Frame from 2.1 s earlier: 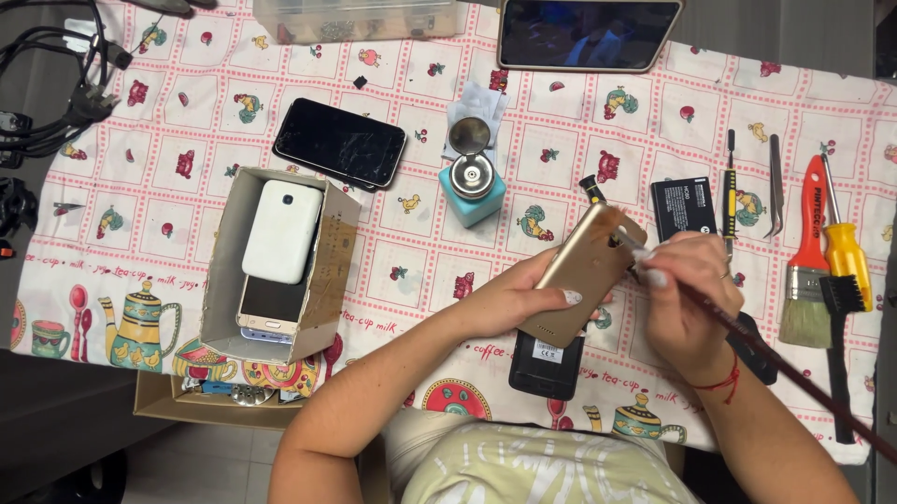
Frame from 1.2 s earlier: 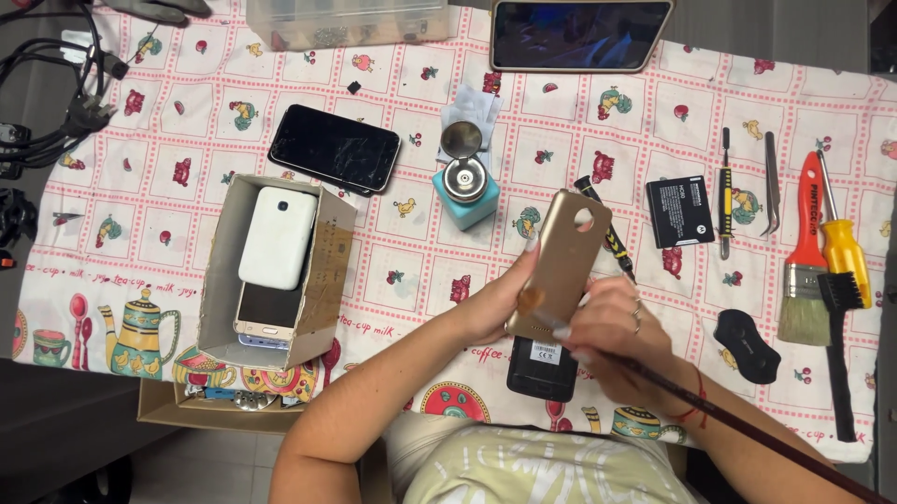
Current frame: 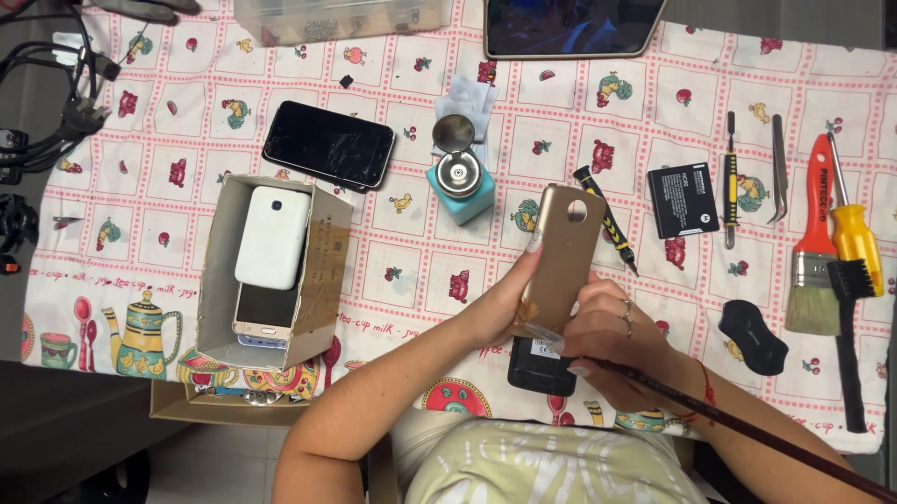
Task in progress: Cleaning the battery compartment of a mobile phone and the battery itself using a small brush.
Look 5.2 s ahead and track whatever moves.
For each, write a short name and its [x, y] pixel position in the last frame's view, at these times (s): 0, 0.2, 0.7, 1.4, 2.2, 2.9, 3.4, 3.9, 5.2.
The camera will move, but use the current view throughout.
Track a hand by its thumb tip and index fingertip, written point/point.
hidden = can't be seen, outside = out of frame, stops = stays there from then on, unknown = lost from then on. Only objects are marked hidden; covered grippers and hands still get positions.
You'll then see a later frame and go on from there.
long thin paintbrush with dark red handle: [701, 407] [700, 397] [742, 335] [745, 328] [749, 326] [719, 364] [744, 351] [766, 299] [701, 401]
left hand: [543, 244]/[594, 270] [537, 238]/[599, 275] [539, 240]/[601, 265] [527, 226]/[594, 257] [526, 225]/[593, 253] [525, 226]/[582, 242] [524, 227]/[589, 253] [539, 241]/[601, 271] [538, 245]/[584, 267]
right hand: [572, 365]/[556, 356] [583, 364]/[564, 356] [633, 274]/[621, 269] [628, 280]/[616, 290] [647, 278]/[631, 287] [579, 340]/[574, 347] [634, 299]/[620, 305] [694, 252]/[680, 254] [587, 358]/[569, 351]

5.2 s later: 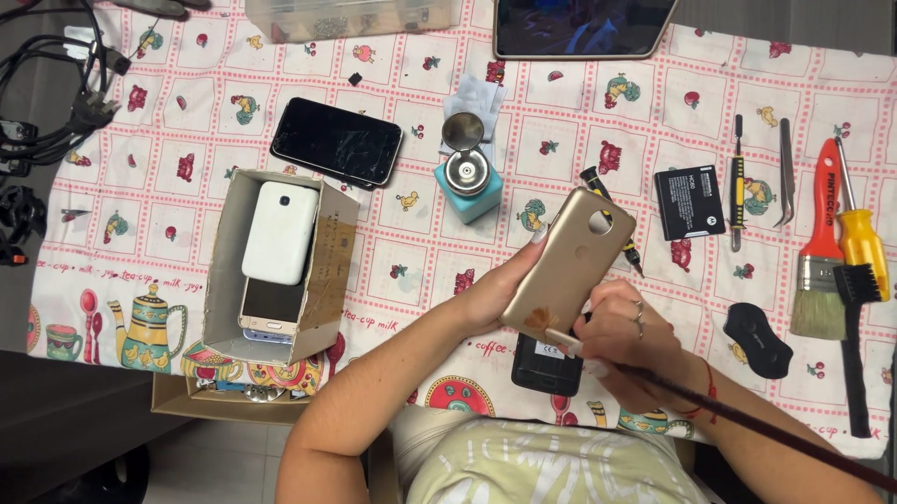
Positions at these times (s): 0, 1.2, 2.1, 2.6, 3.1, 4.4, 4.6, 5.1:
gold phone back cover with white inside: [568, 266] [564, 255] [564, 258] [562, 254] [568, 268] [578, 288] [578, 287] [576, 280]
long thin paintbrush with dark red handle: [708, 403] [671, 435] [646, 419] [727, 392] [768, 301] [764, 264] [770, 264] [793, 270]
left hand: [545, 246]/[590, 268] [532, 229]/[602, 272] [537, 232]/[600, 262] [534, 225]/[601, 260] [543, 237]/[606, 269] [555, 259]/[609, 302] [560, 262]/[609, 308] [553, 254]/[611, 284]
right hand: [593, 358]/[575, 352] [596, 374]/[583, 367] [560, 376]/[560, 357] [614, 329]/[610, 332] [704, 255]/[684, 249] [711, 239]/[692, 233] [734, 243]/[707, 237] [749, 242]/[730, 253]

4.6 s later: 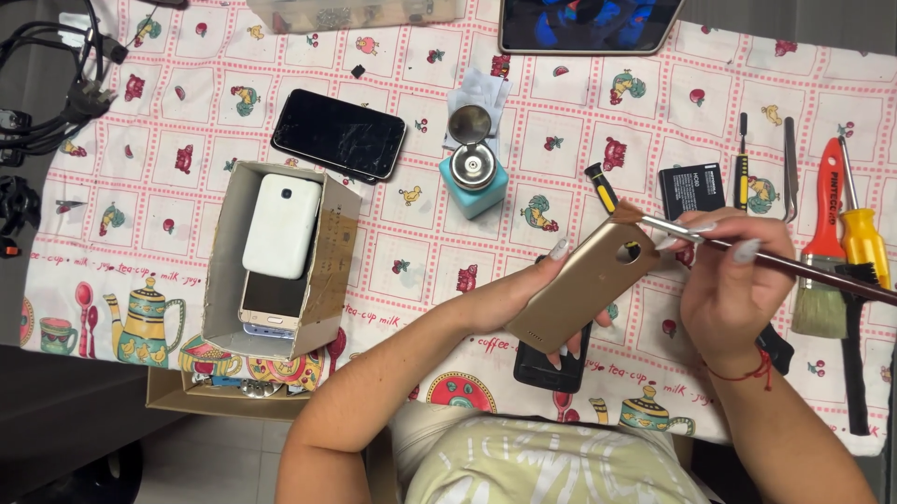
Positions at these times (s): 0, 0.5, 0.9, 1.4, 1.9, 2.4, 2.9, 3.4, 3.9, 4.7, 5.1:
gold phone back cover with white inside: [583, 283] [581, 275] [577, 264] [572, 254] [571, 258] [581, 262] [583, 265] [573, 246] [572, 238] [554, 244] [473, 303]
long thin paintbrush with dark red handle: [778, 260] [800, 267] [798, 267] [783, 288] [791, 288] [752, 310] [736, 323] [751, 329] [731, 376] [780, 237] [748, 218]
left hand: [566, 257]/[613, 304] [559, 249]/[615, 280] [546, 239]/[612, 267] [538, 231]/[610, 254] [572, 280]/[581, 225] [575, 269]/[574, 222] [574, 271]/[577, 222] [563, 254]/[561, 207] [545, 247]/[549, 211] [534, 248]/[525, 193] [460, 311]/[463, 273]
right hand: [742, 239]/[713, 233] [756, 239]/[736, 250] [749, 240]/[728, 246] [732, 262]/[706, 259] [771, 270]/[744, 254] [664, 245]/[668, 239] [645, 248]/[642, 243] [659, 244]/[661, 249] [615, 288]/[614, 294] [716, 235]/[692, 249] [741, 180]/[740, 188]

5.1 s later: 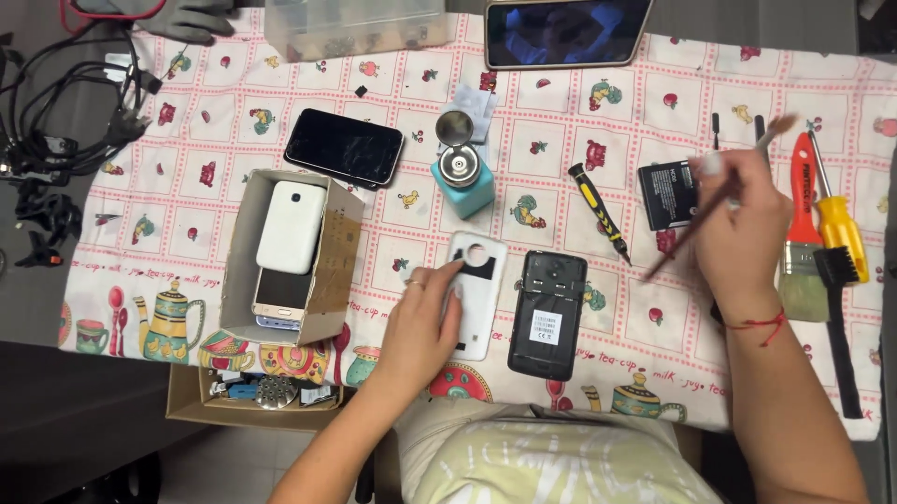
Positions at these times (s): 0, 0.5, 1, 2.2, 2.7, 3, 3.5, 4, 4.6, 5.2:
long thin paintbrush with dark red handle: [718, 199] [702, 196] [701, 195] [626, 179] [539, 72] [500, 58] [684, 226] [686, 264] [679, 298] [646, 310]
black phone battery: [670, 195] [669, 192] [672, 194] [539, 261] [538, 263] [542, 266] [542, 250] stops
left hand: [455, 296]/[458, 262] [560, 385]/[567, 312] [587, 312]/[574, 238] [520, 213]/[560, 222] [525, 218]/[556, 230] [529, 221]/[564, 231] [524, 220]/[570, 212] [524, 216]/[572, 197] [528, 215]/[573, 199] [521, 204]/[573, 202]
right hand: [707, 164]/[708, 172] [649, 204]/[704, 184] [647, 204]/[708, 182] [497, 156]/[495, 156] [454, 135]/[459, 146] [441, 134]/[450, 145] [584, 199]/[585, 193] [587, 233]/[591, 228] [564, 244]/[560, 243] [553, 260]/[544, 255]

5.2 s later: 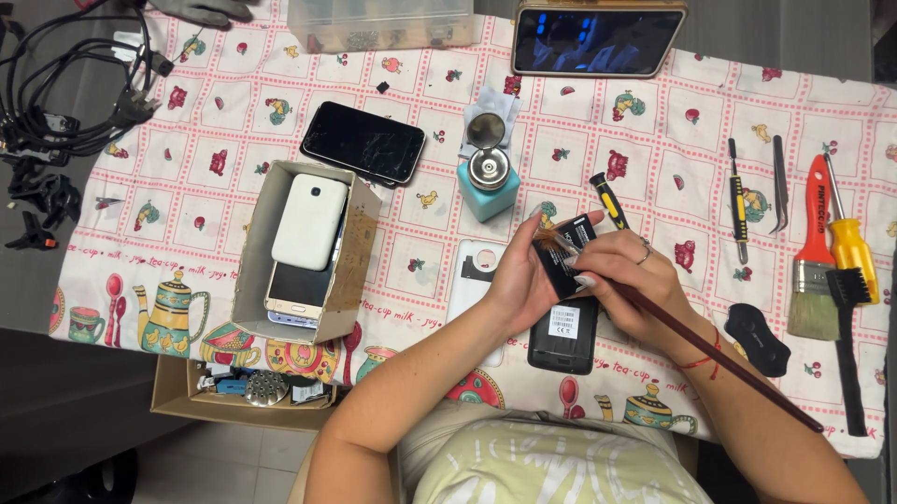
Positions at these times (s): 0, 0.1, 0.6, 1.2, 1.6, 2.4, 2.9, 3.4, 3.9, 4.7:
long thin paintbrush with dark red handle: [677, 326] [693, 323] [689, 328] [714, 293] [747, 279] [751, 275] [740, 290] [729, 297] [754, 278] [756, 213]
black phone battery: [568, 255] [569, 255] [569, 255] [567, 251] [568, 250] [565, 249] [573, 254] [563, 239] [580, 247] [589, 254]
left hand: [545, 212]/[596, 213] [540, 208]/[599, 215] [535, 205]/[603, 217] [541, 211]/[592, 213] [534, 205]/[596, 206] [536, 208]/[595, 206] [550, 212]/[601, 205] [529, 207]/[574, 183] [557, 221]/[605, 207] [573, 254]/[599, 223]
right hand: [584, 271]/[574, 266] [584, 277]/[574, 276] [589, 267]/[578, 260] [584, 272]/[581, 280] [624, 244]/[622, 256] [639, 239]/[636, 251] [630, 246]/[629, 251] [595, 275]/[594, 286] [661, 231]/[654, 235] [699, 205]/[682, 218]

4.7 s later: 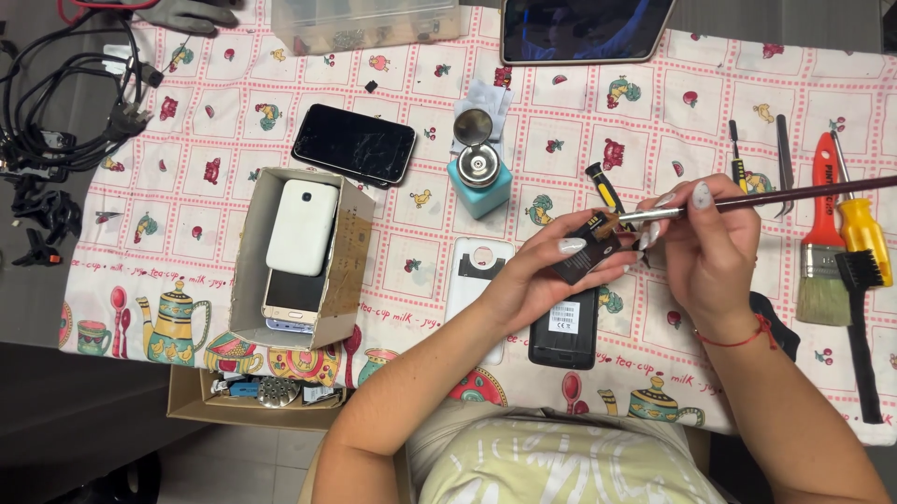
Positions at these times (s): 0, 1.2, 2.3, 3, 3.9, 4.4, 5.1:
long thin paintbrush with dark red handle: [757, 199] [711, 358] [730, 311] [742, 284] [734, 316] [740, 301] [741, 313]
black phone battery: [584, 248] [556, 236] [535, 232] [539, 232] [567, 246] [581, 266] [583, 266]
left hand: [568, 250]/[594, 216] [523, 201]/[577, 209] [507, 200]/[570, 203] [517, 202]/[583, 200] [566, 257]/[592, 208] [622, 312]/[600, 227] [620, 325]/[592, 221]
right hand: [697, 192]/[680, 207] [601, 296]/[591, 284] [636, 277]/[619, 271] [642, 234]/[644, 232] [654, 244]/[666, 235] [701, 296]/[680, 272] [667, 300]/[647, 280]

